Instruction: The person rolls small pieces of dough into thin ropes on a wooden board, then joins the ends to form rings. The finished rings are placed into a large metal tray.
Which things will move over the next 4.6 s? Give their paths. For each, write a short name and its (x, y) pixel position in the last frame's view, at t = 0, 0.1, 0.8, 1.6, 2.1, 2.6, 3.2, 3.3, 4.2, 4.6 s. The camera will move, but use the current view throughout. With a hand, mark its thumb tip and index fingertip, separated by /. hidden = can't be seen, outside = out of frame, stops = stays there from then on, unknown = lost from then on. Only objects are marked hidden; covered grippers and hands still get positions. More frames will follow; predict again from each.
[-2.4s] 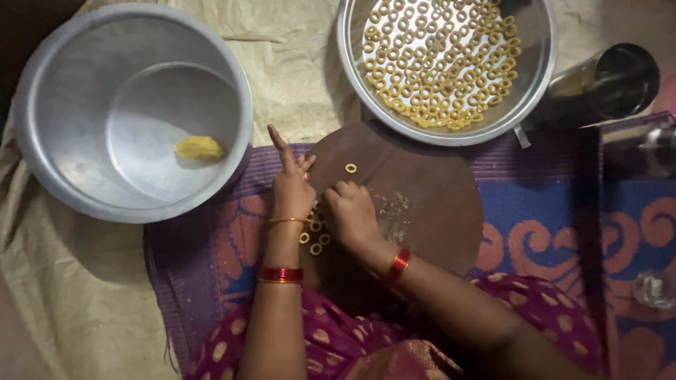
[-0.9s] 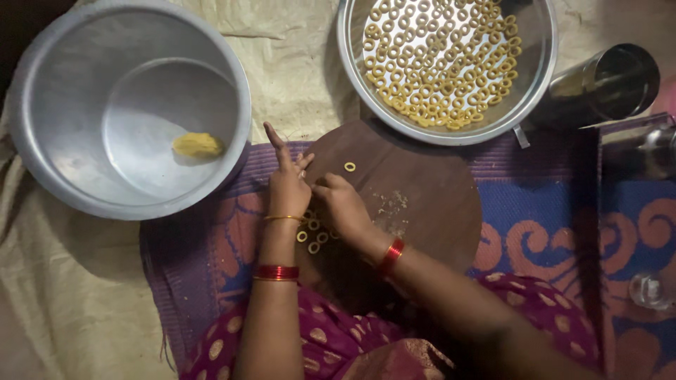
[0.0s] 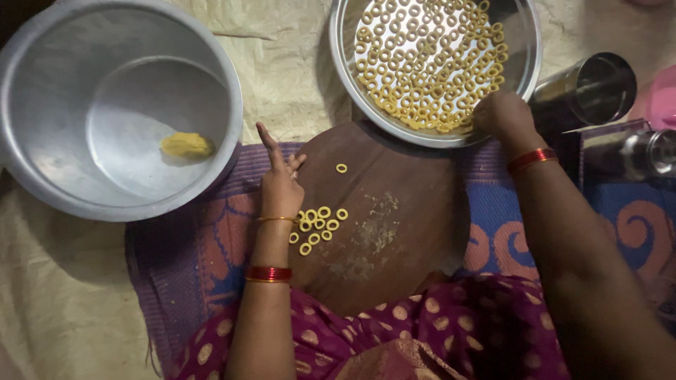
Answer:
left hand: (291, 172)/(258, 128) (291, 172)/(258, 128) (289, 174)/(256, 130) (287, 178)/(258, 131) (308, 181)/(304, 156) (339, 215)/(329, 212) (340, 55)/(340, 54) (338, 51)/(339, 50) (334, 124)/(332, 118) (334, 177)/(326, 174)
right hand: (479, 116)/(480, 114) (481, 114)/(478, 108) (333, 213)/(321, 201) (472, 126)/(479, 119) (384, 214)/(388, 209) (391, 187)/(387, 186) (428, 152)/(423, 152) (428, 150)/(422, 153) (420, 152)/(416, 155) (401, 174)/(397, 175)

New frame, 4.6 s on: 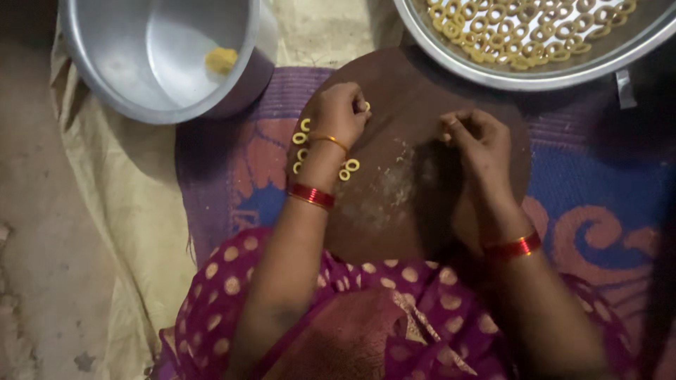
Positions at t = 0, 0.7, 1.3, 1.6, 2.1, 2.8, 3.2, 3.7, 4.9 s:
yellow dough ring: (365, 107) (390, 128) (414, 148) (426, 138) (429, 130) (437, 109) (429, 40) hidden hidden
yellow dough ring: hidden hidden (392, 140) (399, 42) hidden hidden hidden hidden hidden
left hand: (369, 113)/(360, 109) (354, 158)/(355, 160) (394, 144)/(399, 134) (398, 36)/(400, 26) unknown
right hand: (447, 124)/(443, 124) (404, 148)/(402, 149) (413, 148)/(409, 140) (425, 136)/(421, 131) (431, 129)/(426, 125) (443, 114)/(441, 102) (468, 102)/(461, 101) (457, 109)/(449, 111) (434, 119)/(430, 119)

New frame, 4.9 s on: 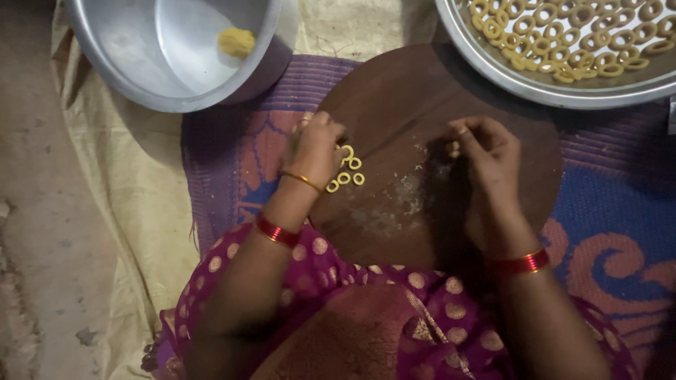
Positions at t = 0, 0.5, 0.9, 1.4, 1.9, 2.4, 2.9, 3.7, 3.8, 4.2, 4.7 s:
yellow dough ring: (346, 153) (346, 155) (371, 140) (407, 120) hidden hidden hidden hidden hidden hidden hidden
left hand: (346, 151)/(342, 139) (349, 149)/(354, 140) (353, 151)/(355, 152) (408, 119)/(402, 105) (532, 47)/(544, 40) (509, 55)/(528, 50) (470, 5)/outside outside outside (528, 42)/(533, 41) (526, 76)/(531, 76)

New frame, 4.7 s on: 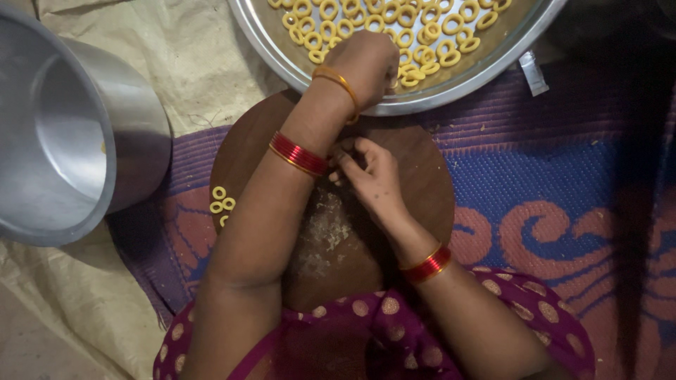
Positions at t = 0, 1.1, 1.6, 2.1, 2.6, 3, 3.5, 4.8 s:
yellow dough ring: hidden hidden hidden (213, 186) (211, 188) (238, 187) (279, 187) (472, 76)
left hand: (381, 80)/(386, 78) (380, 76)/(397, 69) (268, 144)/(264, 127) (208, 187)/(203, 177) (223, 196)/(212, 191) (220, 200)/(210, 197) (281, 199)/(273, 189) (444, 10)/(454, 10)
right hand: (339, 152)/(334, 153) (341, 158)/(336, 153) (337, 149)/(333, 150) (327, 152)/(325, 152) (325, 155)/(325, 155) (331, 153)/(329, 152) (302, 182)/(297, 176) (471, 90)/(481, 69)

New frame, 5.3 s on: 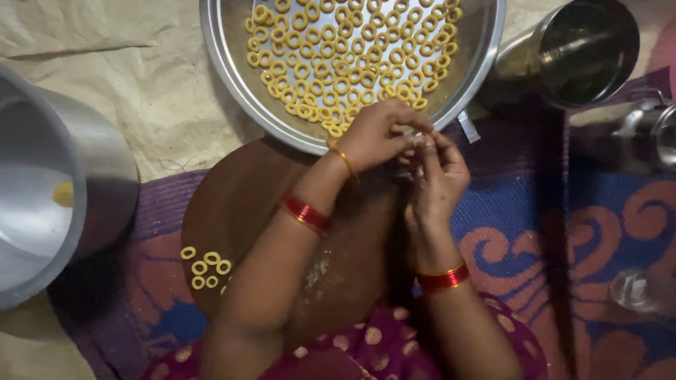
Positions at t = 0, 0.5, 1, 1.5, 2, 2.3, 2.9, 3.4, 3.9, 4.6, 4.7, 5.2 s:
yellow dough ring: (418, 137) (439, 82) hidden hidden hidden hidden hidden hidden hidden hidden hidden hidden
yellow dough ring: (212, 259) (212, 259) (212, 259) (212, 259) (212, 259) (212, 259) (248, 255) (280, 252) (298, 230) (324, 199) (325, 197) (328, 190)
yellow dough ring: (223, 267) (223, 267) (223, 267) (223, 267) (223, 267) (223, 267) (223, 267) (281, 265) (289, 236) hidden hidden hidden
left hand: (415, 138)/(424, 124) (433, 88)/(436, 77) (439, 91)/(435, 83) (444, 75)/(442, 71) (287, 234)/(287, 222) (211, 261)/(206, 255) (231, 261)/(219, 259) (270, 268)/(269, 260) (280, 233)/(277, 230) (252, 62)/(257, 59) (251, 59)/(254, 58) (282, 112)/(292, 103)
right hand: (429, 139)/(428, 131) (458, 138)/(471, 132) (465, 135)/(478, 128) (459, 138)/(473, 129) (405, 140)/(411, 140) (349, 171)/(354, 169) (348, 177)/(351, 175) (295, 242)/(281, 231) (302, 232)/(297, 231) (321, 199)/(318, 197) (321, 199)/(318, 196) (332, 189)/(321, 180)

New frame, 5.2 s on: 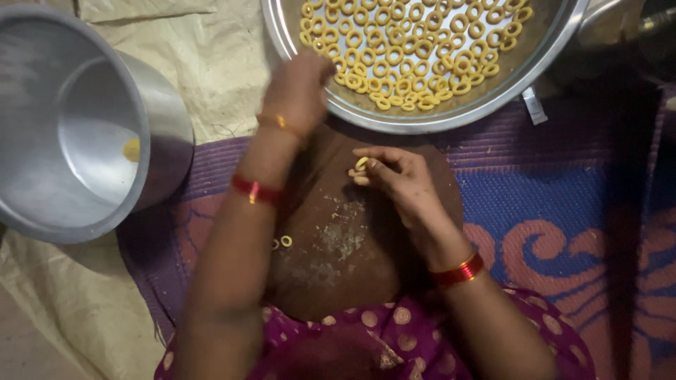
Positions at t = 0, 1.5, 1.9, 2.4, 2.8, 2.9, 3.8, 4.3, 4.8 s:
yellow dough ring: (273, 241) (273, 241) (273, 241) hidden hidden hidden hidden hidden (297, 228)
left hand: (324, 82)/(335, 73) (343, 90)/(356, 79) (253, 213)/(252, 207) (281, 239)/(267, 236) (273, 238)/(263, 237) (275, 237)/(263, 237) (269, 236)/(268, 234) (267, 237)/(267, 235) (296, 226)/(290, 220)
right hand: (367, 162)/(356, 153) (377, 146)/(371, 146) (373, 149)/(368, 150) (373, 152)/(369, 152) (371, 152)/(367, 152) (371, 152)/(367, 153) (373, 150)/(368, 152) (373, 150)/(368, 149) (340, 182)/(334, 174)

